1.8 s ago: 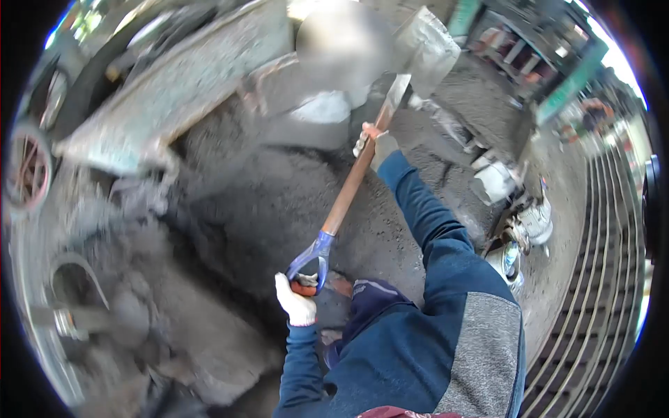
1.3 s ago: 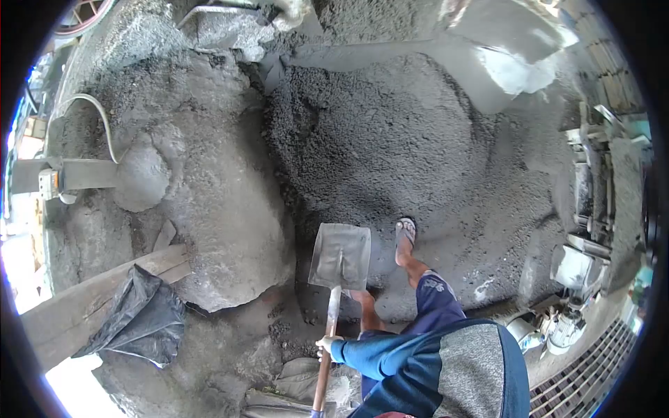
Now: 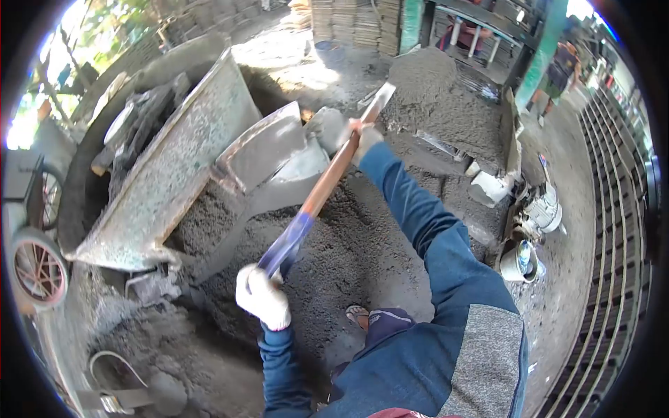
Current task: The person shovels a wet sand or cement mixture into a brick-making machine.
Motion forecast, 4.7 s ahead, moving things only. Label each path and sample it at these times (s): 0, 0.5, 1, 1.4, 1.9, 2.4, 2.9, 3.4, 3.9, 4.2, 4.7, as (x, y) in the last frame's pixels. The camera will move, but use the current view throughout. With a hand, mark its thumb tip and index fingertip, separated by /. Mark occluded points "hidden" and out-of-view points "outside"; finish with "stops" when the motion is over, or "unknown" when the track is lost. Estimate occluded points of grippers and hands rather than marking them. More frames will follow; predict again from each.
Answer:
shovel with wooden shaft and blue D-handle: (341, 162) (416, 204) (348, 361) (337, 338) (365, 293) (405, 126) (436, 226) (419, 316) (446, 279) (405, 242) (359, 160)
left hand: (264, 275)/(268, 273) (360, 325)/(353, 322) outside (329, 408)/(340, 408) (325, 400)/(342, 402) (342, 222)/(336, 220) (349, 323)/(345, 311) (357, 344)/(348, 340) (443, 273)/(446, 255) (400, 253)/(371, 227) (332, 171)/(327, 164)
right hand: (352, 125)/(353, 127) (414, 181)/(413, 185) (339, 369)/(342, 371) (332, 338)/(333, 339) (352, 304)/(356, 301) (407, 96)/(408, 102) (424, 220)/(428, 228) (437, 293)/(435, 295) (437, 274)/(433, 277) (400, 236)/(399, 239) (350, 164)/(352, 166)

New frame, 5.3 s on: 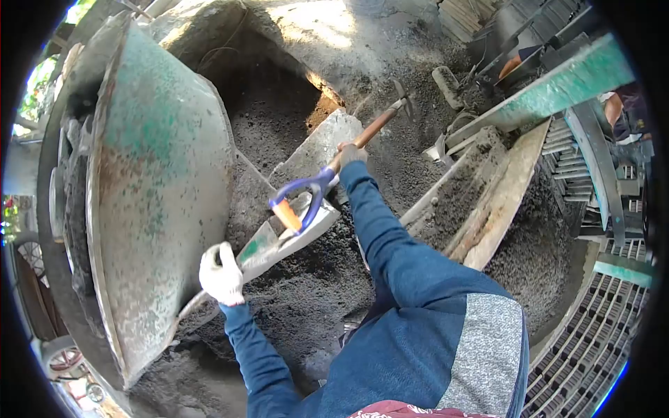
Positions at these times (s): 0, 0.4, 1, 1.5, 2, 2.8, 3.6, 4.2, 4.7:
shovel with wooden shaft and blue D-handle: (355, 145) (403, 125) (361, 171) (408, 121) (370, 180) (428, 276) (451, 252) (454, 294) (436, 270)
left hand: (224, 246)/(221, 248) (227, 245)/(229, 248) (227, 245)/(229, 254) (226, 245)/(227, 250) (226, 242)/(226, 248) (226, 256)/(221, 251) (227, 247)/(215, 243) (221, 254)/(215, 247) (298, 365)/(295, 366)
right hand: (341, 147)/(346, 147) (392, 124)/(394, 129) (346, 176)/(357, 180) (397, 127)/(409, 125) (358, 192)/(377, 184) (426, 288)/(433, 272) (448, 261)/(452, 251) (453, 313)/(460, 297) (432, 281)/(439, 268)

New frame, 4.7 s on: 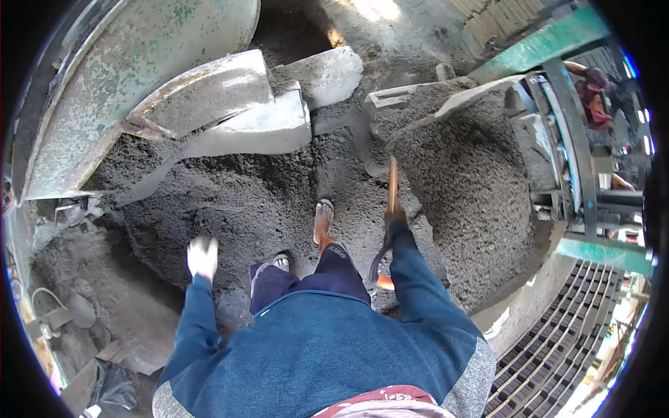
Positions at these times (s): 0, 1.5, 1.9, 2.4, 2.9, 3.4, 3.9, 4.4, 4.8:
shovel with wooden shaft and blue D-handle: (393, 199) (370, 361) (417, 312) (450, 343) (353, 364) (486, 330) outside outside (500, 336)
left hand: (214, 242)/(209, 246) (399, 379)/(396, 380) (461, 315)/(455, 316) (495, 317)/(484, 317) (380, 389)/(377, 389) (522, 282)/(515, 283) (462, 403)/outside (483, 342)/(476, 381) (519, 240)/(510, 256)
right hand: (387, 208)/(397, 198) outside (322, 402)/(318, 400) (345, 416)/(344, 414) (266, 417)/(268, 413) outside/(371, 413) outside unknown

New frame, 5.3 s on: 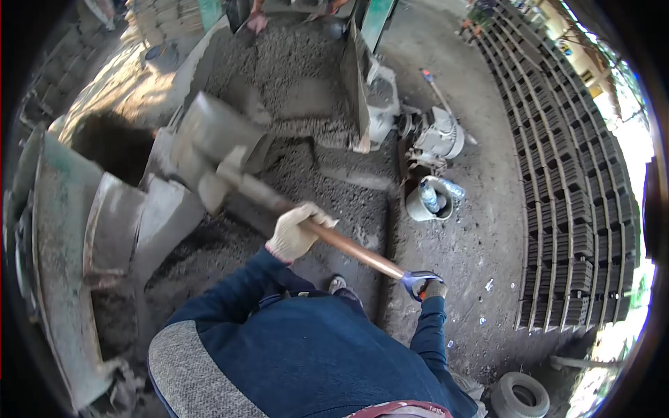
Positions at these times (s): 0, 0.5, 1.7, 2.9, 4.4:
shovel with wooden shaft and blue D-handle: (303, 222) (296, 346) (124, 392) (206, 390) (279, 393)
left hand: (306, 205)/(309, 212) (256, 353)/(265, 355) (101, 349)/(98, 340) (223, 366)/(224, 364) outside
right hand: (429, 275)/(427, 276) (373, 281)/(373, 276) (118, 411)/(105, 410) (254, 399)/(232, 394) (270, 384)/(273, 384)

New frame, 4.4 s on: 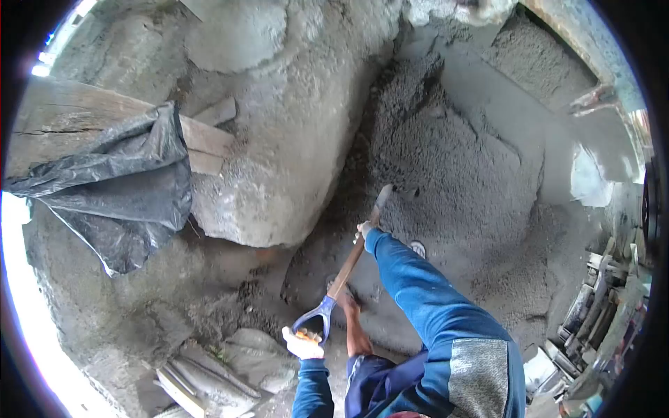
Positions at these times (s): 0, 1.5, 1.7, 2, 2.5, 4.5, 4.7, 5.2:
shovel with wooden shaft and blue D-handle: (358, 248) (476, 294) (349, 320) (393, 257) (452, 280) (430, 287) (433, 293) (526, 322)
left hand: (285, 331)/(300, 331) (322, 327)/(334, 344) (279, 384)/(277, 379) (315, 319)/(326, 327) (322, 339)/(341, 354) (373, 345)/(375, 348) (367, 351)/(375, 353) (394, 354)/(405, 368)
right hand: (357, 222)/(358, 226) (487, 270)/(479, 277) (334, 316)/(335, 319) (375, 252)/(376, 255) (444, 266)/(445, 266) (411, 271)/(413, 275) (426, 273)/(427, 274) (521, 313)/(521, 315)

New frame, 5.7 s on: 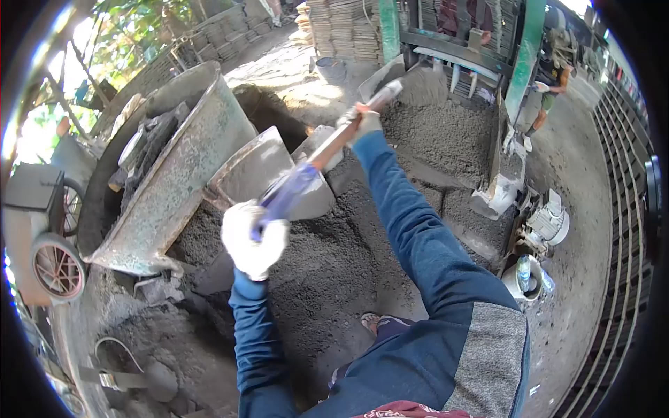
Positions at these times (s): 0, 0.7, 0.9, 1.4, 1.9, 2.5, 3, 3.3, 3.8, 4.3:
shovel with wooden shaft and blue D-handle: (341, 139) (392, 302) (384, 338) (400, 285) (398, 194) (386, 192) (392, 269) (344, 319) (366, 347) (426, 347)
left hand: (284, 226)/(272, 225) (305, 387)/(305, 381) (297, 390)/(292, 390) (344, 297)/(334, 271) (317, 296)/(316, 299) (309, 309)/(312, 312) (293, 301)/(297, 305) (319, 289)/(330, 297) (328, 314)/(337, 323) (433, 347)/(431, 350)
right hand: (356, 107)/(359, 114) (363, 326)/(366, 316) (382, 332)/(384, 326) (403, 271)/(399, 276) (393, 196)/(394, 195) (380, 194)/(380, 198) (392, 288)/(393, 278) (369, 360)/(371, 337) (437, 390)/(453, 376) (428, 413)/(431, 416)

